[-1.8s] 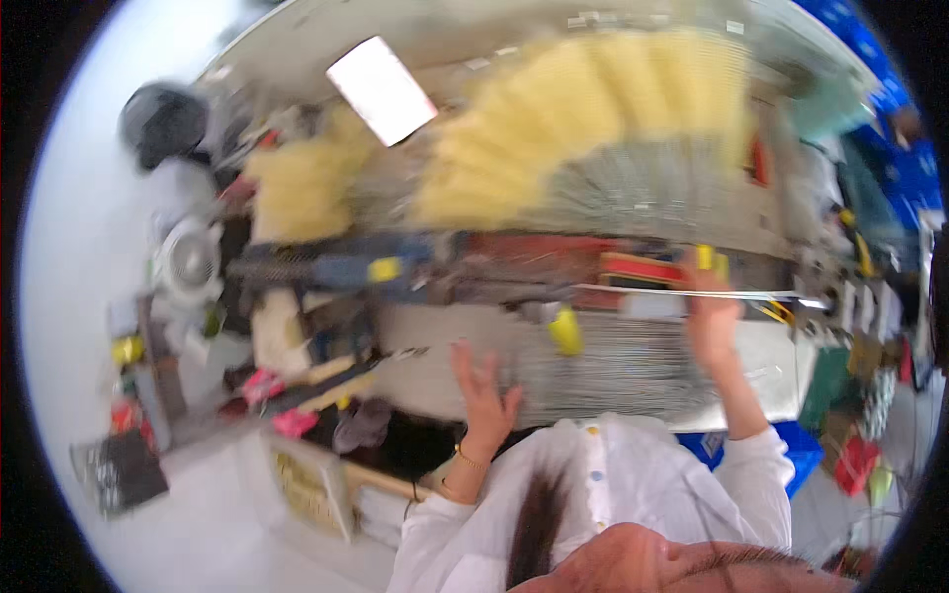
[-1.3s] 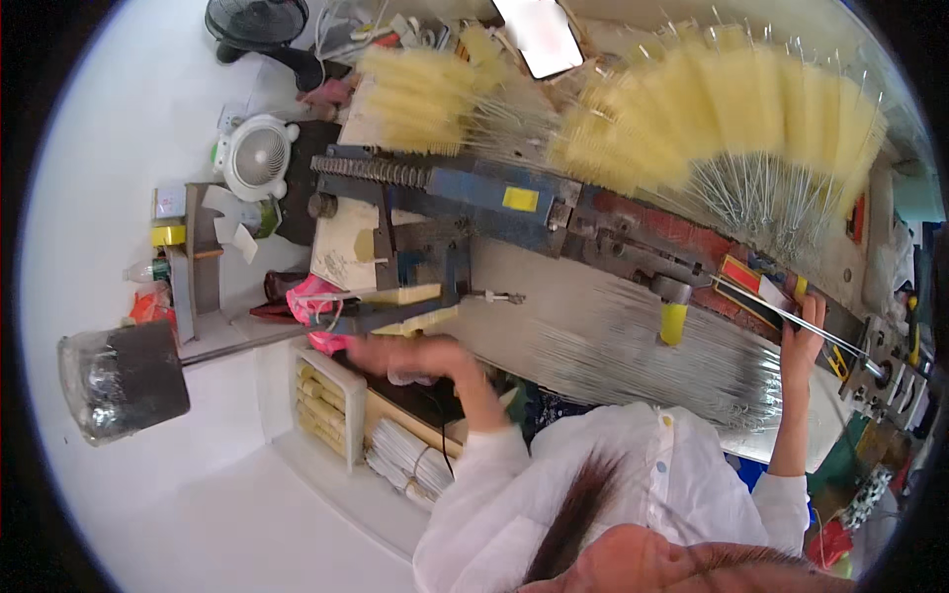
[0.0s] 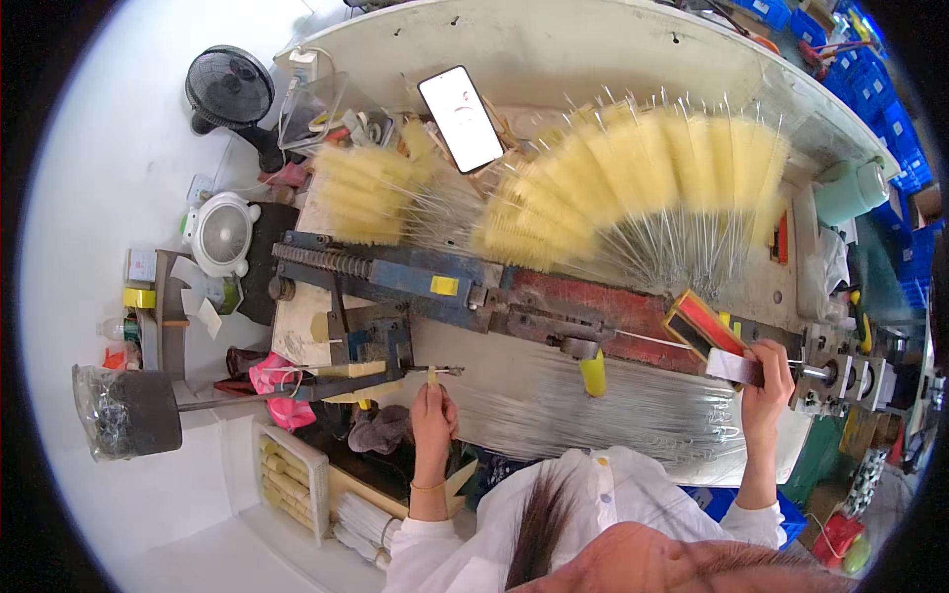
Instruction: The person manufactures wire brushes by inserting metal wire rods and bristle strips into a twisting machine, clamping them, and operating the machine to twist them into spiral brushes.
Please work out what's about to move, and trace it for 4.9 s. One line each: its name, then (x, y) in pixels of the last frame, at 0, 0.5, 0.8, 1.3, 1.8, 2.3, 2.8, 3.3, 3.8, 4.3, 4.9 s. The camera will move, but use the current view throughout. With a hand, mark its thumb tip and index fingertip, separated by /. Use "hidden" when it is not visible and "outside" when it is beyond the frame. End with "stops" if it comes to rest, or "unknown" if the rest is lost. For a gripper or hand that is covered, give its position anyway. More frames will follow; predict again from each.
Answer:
red and black wooden tray: (709, 335) (705, 318) (672, 336) (671, 342) stops
flat steel blade: (734, 368) (766, 307) (734, 345) (711, 308) (664, 370) (684, 348) (664, 342) (689, 340) (651, 381) (684, 347) (716, 381)
bunch of yellow bristles: (432, 380) (671, 334) (665, 342) (656, 343) (653, 343) (664, 346) (658, 344) (667, 346) stops
left hand: (438, 380)/(449, 391) (669, 344)/(676, 365) (665, 353)/(683, 366) (656, 379)/(673, 338) (662, 394)/(673, 346) (661, 392)/(673, 340) (649, 383)/(673, 339) (656, 396)/(664, 341) (656, 398)/(666, 343) (659, 396)/(665, 335) (642, 351)/(660, 318)
right hand: (756, 370)/(755, 350) (751, 325)/(756, 326) (726, 344)/(726, 328) (726, 341)/(733, 320) (697, 381)/(705, 368) (717, 365)/(714, 346) (708, 361)/(702, 340) (727, 360)/(728, 344) (708, 394)/(704, 377) (726, 365)/(727, 349) (726, 420)/(735, 394)

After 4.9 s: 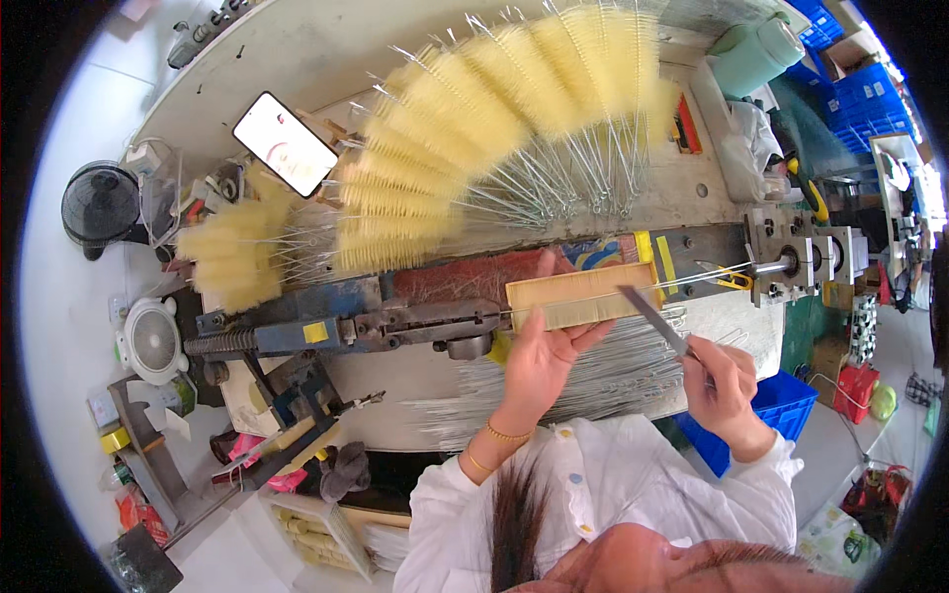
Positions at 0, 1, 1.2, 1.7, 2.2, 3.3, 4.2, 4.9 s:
red and black wooden tray: (581, 295) (601, 270) stops
flat steel blade: (654, 320) (590, 373) (572, 346) (616, 316) (660, 285) (787, 196) (538, 314) (606, 357)
yellow clamp lever: (501, 348) (501, 348) (547, 343) (457, 383) (506, 355) stops
metal wire brush stem: (629, 291) (629, 291) (629, 291) (629, 291) (628, 243) hidden hidden hidden
metal wire brush stem: hidden hidden hidden hidden hidden (687, 276) (617, 290) (616, 296)
bunch of yellow bristles: (581, 299) (619, 294) (619, 294) (619, 294) (596, 237) hidden hidden hidden
left hand: (552, 316)/(565, 268) (505, 386)/(501, 370) (500, 392)/(491, 377) (575, 403)/(578, 382) (589, 395)/(600, 376) (634, 339)/(638, 307) (578, 380)/(584, 393) (517, 382)/(492, 352)
right hand: (681, 357)/(679, 332) (604, 365)/(596, 351) (553, 351)/(545, 330) (506, 423)/(462, 396) (675, 259)/(655, 228) (779, 235)/(779, 238) (552, 313)/(537, 301) (633, 322)/(611, 304)

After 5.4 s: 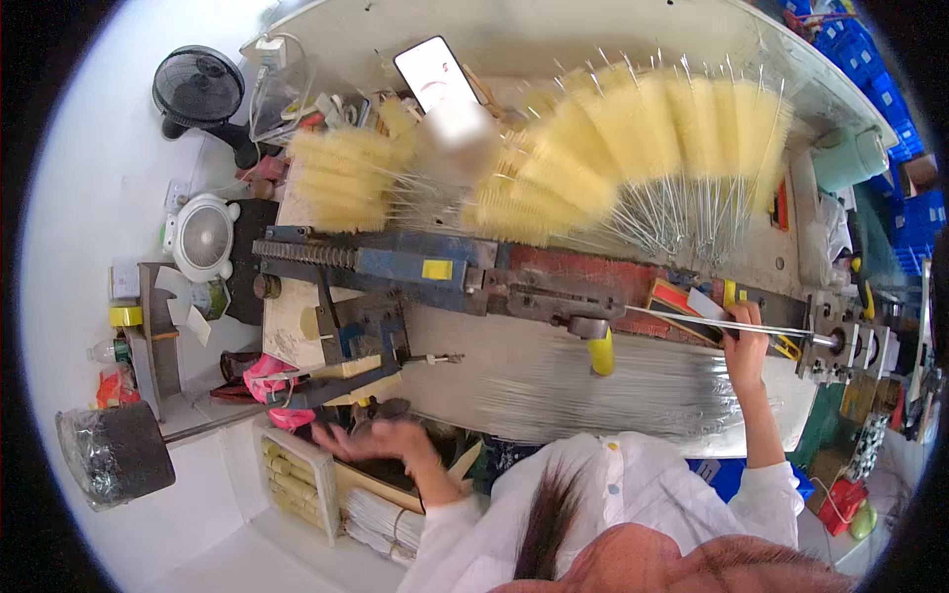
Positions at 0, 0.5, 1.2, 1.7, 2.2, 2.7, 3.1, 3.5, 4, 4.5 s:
red and black wooden tray: (688, 311) (694, 305) (719, 303) (684, 305) (689, 312) (688, 312) (696, 324) (688, 318) stops
flat steel blade: (707, 307) (718, 293) (755, 304) (724, 299) (714, 241) (666, 293) (673, 287) (645, 323) (701, 278) (672, 316)
bunch of yellow bristles: hidden (432, 357) (665, 368) (659, 312) (652, 315) (669, 317) (685, 330) (685, 336) (658, 314) (660, 315)
left hand: (350, 437)/(317, 426) (364, 424)/(366, 416) (635, 380)/(630, 390) (661, 335)/(679, 335) (684, 357)/(692, 318) (683, 348)/(693, 312) (674, 310)/(699, 304) (667, 327)/(696, 315) (673, 347)/(683, 304) (679, 369)/(674, 297)
right hand: (731, 331)/(731, 309) (741, 321)/(735, 296) (765, 318)/(766, 307) (734, 313)/(729, 294) (741, 289)/(743, 260) (719, 336)/(708, 302) (687, 294)/(690, 262) (683, 310)/(666, 282) (721, 334)/(724, 291) (720, 332)/(716, 312)

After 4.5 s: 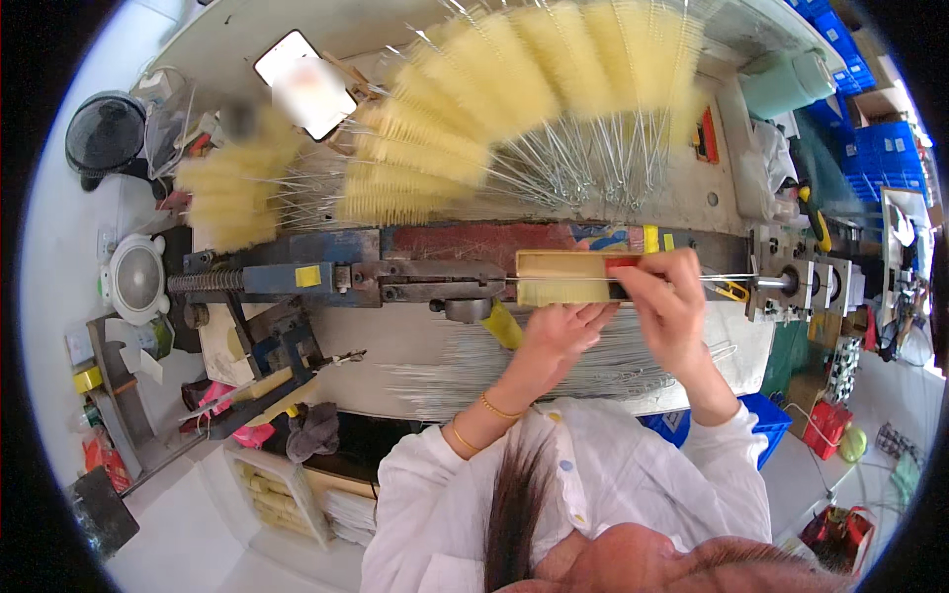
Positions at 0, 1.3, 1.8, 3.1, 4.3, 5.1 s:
red and black wooden tray: (587, 276) (583, 281) (577, 280) (572, 288) (568, 318) (568, 318)
flat steel blade: (578, 279) (577, 282) (598, 282) hidden (436, 376) (603, 273)
yellow clamp lever: (503, 326) (503, 326) (503, 326) (503, 326) (515, 319) (484, 330)
metal wire brush stem: (623, 277) (623, 277) (623, 277) (623, 277) (623, 277) (637, 142)
bunch of yellow bristles: (565, 279) (574, 284) (580, 283) (587, 289) (621, 255) (620, 86)
left hand: (595, 336)/(583, 255) (596, 336)/(582, 256) (588, 336)/(575, 255) (537, 266)/(554, 242) unknown
right hand: (641, 288)/(630, 269) (646, 304)/(625, 276) (661, 304)/(645, 280) (667, 348)/(674, 285) (482, 382)/(466, 355) (647, 142)/(646, 117)

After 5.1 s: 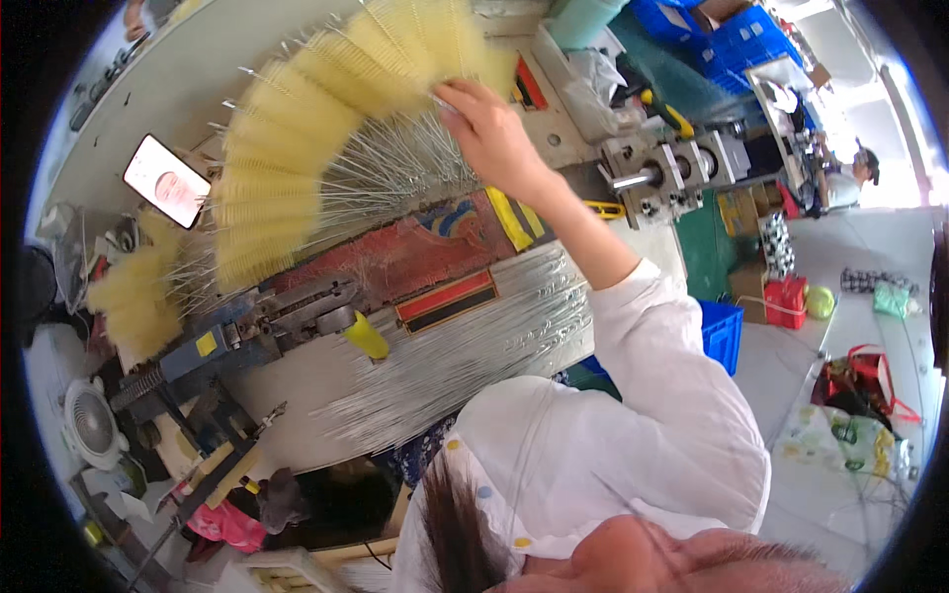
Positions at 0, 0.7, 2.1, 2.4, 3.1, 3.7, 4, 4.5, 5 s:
flat steel blade: (394, 215) outside outside outside (567, 280) (740, 148) (553, 168) (418, 260) (377, 250)
yellow clamp lever: (366, 337) (366, 337) (366, 337) (366, 337) (366, 337) (366, 337) (366, 337) (376, 326) (386, 316)
metal wire brush stem: hidden hidden hidden hidden hidden (525, 256) (536, 267) (489, 224) (480, 227)

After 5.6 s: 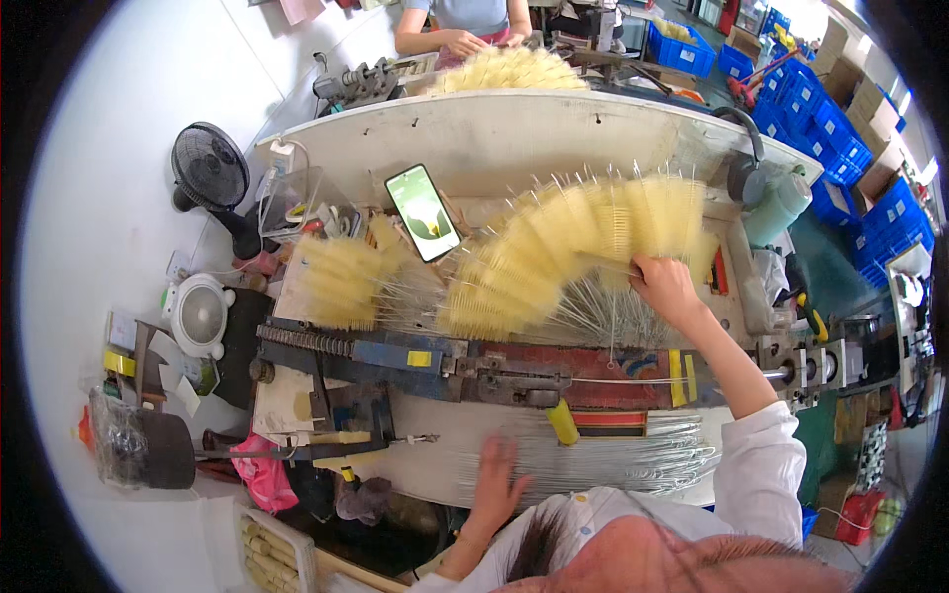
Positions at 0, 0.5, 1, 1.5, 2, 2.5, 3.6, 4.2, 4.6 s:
red and black wooden tray: (609, 424) (609, 424) (609, 424) (627, 384) (667, 353) (672, 356) (634, 374) stops
flat steel blade: (608, 264) (605, 237) (624, 451) (649, 375) (696, 344) (705, 346) (607, 401) (613, 380) (660, 369)
bunch of yellow bristles: hidden hidden (405, 441) (410, 448) (654, 379) (680, 385) (608, 381) (614, 381) (624, 382)
left hand: (527, 474)/(507, 439) (327, 495)/(308, 492) (359, 492)/(354, 486) (413, 451)/(426, 462) (650, 398)/(649, 412) (665, 394)/(661, 417) (617, 424)/(628, 388) (615, 412)/(616, 366) (608, 408)/(616, 364)
right hand: (633, 279)/(642, 274) (625, 252)/(637, 248) (651, 440)/(650, 428) (673, 395)/(672, 373) (709, 357)/(712, 352) (710, 354)/(713, 350) (651, 404)/(651, 386) (664, 396)/(648, 376) (694, 377)/(688, 363)

